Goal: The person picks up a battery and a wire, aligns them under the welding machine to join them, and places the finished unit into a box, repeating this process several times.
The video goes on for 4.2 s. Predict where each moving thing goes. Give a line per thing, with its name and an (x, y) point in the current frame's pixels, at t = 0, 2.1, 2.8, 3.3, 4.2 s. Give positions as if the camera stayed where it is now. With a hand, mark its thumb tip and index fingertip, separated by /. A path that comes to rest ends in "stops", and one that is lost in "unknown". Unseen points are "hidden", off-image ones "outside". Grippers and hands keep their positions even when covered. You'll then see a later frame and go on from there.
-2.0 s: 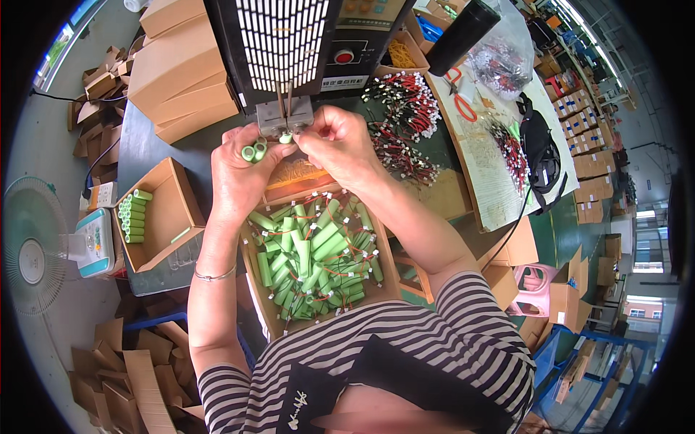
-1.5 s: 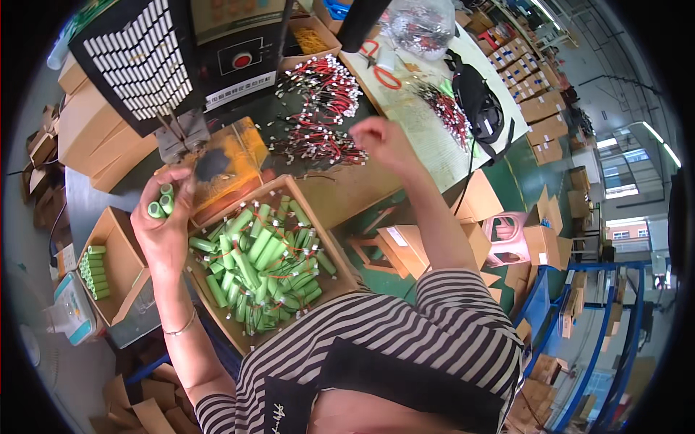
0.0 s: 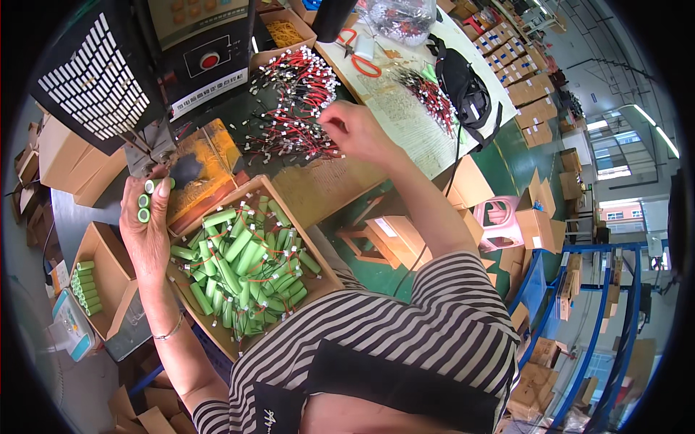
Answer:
green cylindrical battery: (153, 186) (177, 171) (176, 162) (170, 182) (173, 167)
green cylindrical battery: (144, 201) (165, 192) (163, 180) (162, 203) (164, 184)
green cylindrical battery: (143, 215) (163, 206) (159, 192) (163, 218) (161, 195)
red and black wire with white connector: hidden (219, 156) (199, 158) (210, 172) (183, 161)
left hand: (166, 180)/(162, 175) (186, 182)/(173, 172) (180, 172)/(173, 164) (172, 193)/(160, 179) (180, 176)/(168, 176)
right hand: (328, 130)/(321, 124) (227, 160)/(234, 158) (204, 160)/(208, 158) (217, 169)/(221, 167) (187, 158)/(193, 162)

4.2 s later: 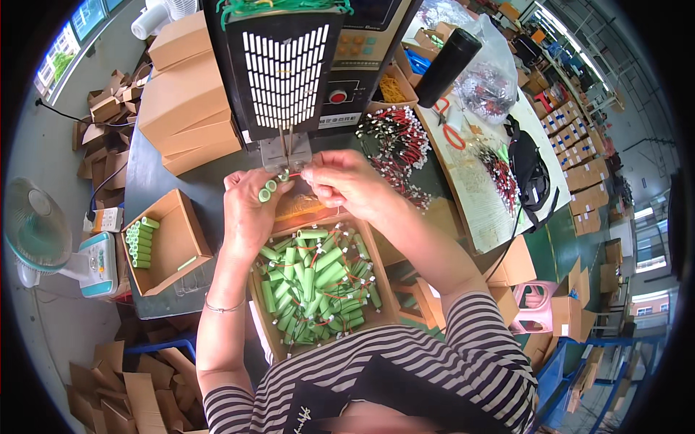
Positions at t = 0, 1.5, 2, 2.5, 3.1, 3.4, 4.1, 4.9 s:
green cylindrical battery: (270, 187) (265, 194) (270, 186) (286, 174) (287, 173) (277, 197) (288, 172) hidden
green cylindrical battery: (264, 195) (259, 206) (255, 207) (265, 192) (266, 190) (250, 220) (266, 189) (243, 196)
red and black wire with white connector: hidden hidden (403, 160) (329, 181) (328, 178) (322, 180) (303, 171) hidden
left hand: (287, 186)/(277, 181) (294, 194)/(286, 183) (280, 198)/(279, 180) (290, 184)/(284, 177) (293, 182)/(289, 171) (281, 207)/(280, 195) (284, 184)/(287, 168) (261, 190)/(265, 190)
right hand: (304, 174)/(307, 179) (394, 167)/(392, 164) (408, 170)/(408, 169) (339, 189)/(345, 190) (334, 186)/(341, 187) (331, 189)/(337, 188) (301, 180)/(309, 180) (397, 161)/(393, 159)

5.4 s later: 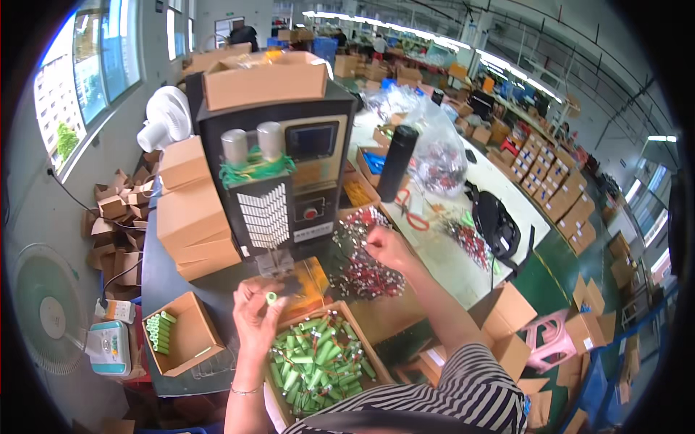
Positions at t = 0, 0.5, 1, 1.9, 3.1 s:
green cylindrical battery: (271, 297) (272, 290) (272, 291) (272, 284) (278, 282)
left hand: (287, 300)/(278, 287) (285, 293)/(278, 278) stops
right hand: (367, 246)/(370, 244) (397, 263)/(392, 258) (408, 272)/(404, 266) (422, 266)/(424, 265) (307, 282)/(309, 279)

